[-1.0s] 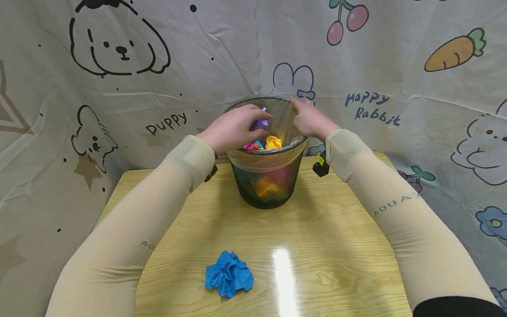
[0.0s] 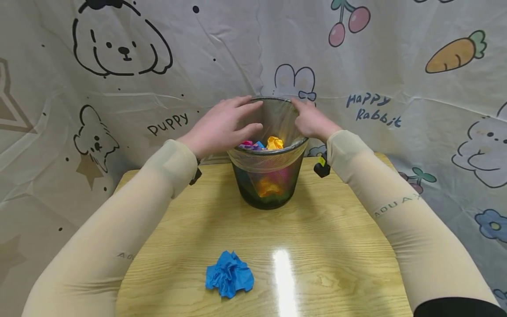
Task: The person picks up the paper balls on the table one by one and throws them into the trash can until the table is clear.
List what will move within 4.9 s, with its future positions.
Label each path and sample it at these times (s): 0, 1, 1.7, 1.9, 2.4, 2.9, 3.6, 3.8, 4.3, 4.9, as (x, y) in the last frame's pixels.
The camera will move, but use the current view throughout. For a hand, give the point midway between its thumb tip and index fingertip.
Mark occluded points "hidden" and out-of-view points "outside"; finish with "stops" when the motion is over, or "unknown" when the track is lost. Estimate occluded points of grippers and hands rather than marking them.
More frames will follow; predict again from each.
blue paper ball: (230, 274) (230, 274) (230, 274) (230, 274) (230, 274) (233, 276) (232, 275) (233, 273) (242, 257) (257, 222)
left hand: (256, 116) (263, 168) (252, 228) (247, 242) (238, 271) (235, 280) (231, 277) (231, 275) (239, 259) (253, 223)

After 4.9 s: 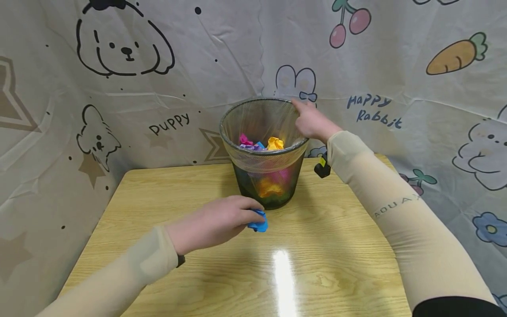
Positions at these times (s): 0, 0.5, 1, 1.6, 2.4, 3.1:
blue paper ball: (257, 221) (266, 195) (267, 160) (255, 126) (258, 123) (261, 126)
left hand: (253, 223) (258, 198) (260, 168) (253, 135) (256, 127) (259, 131)

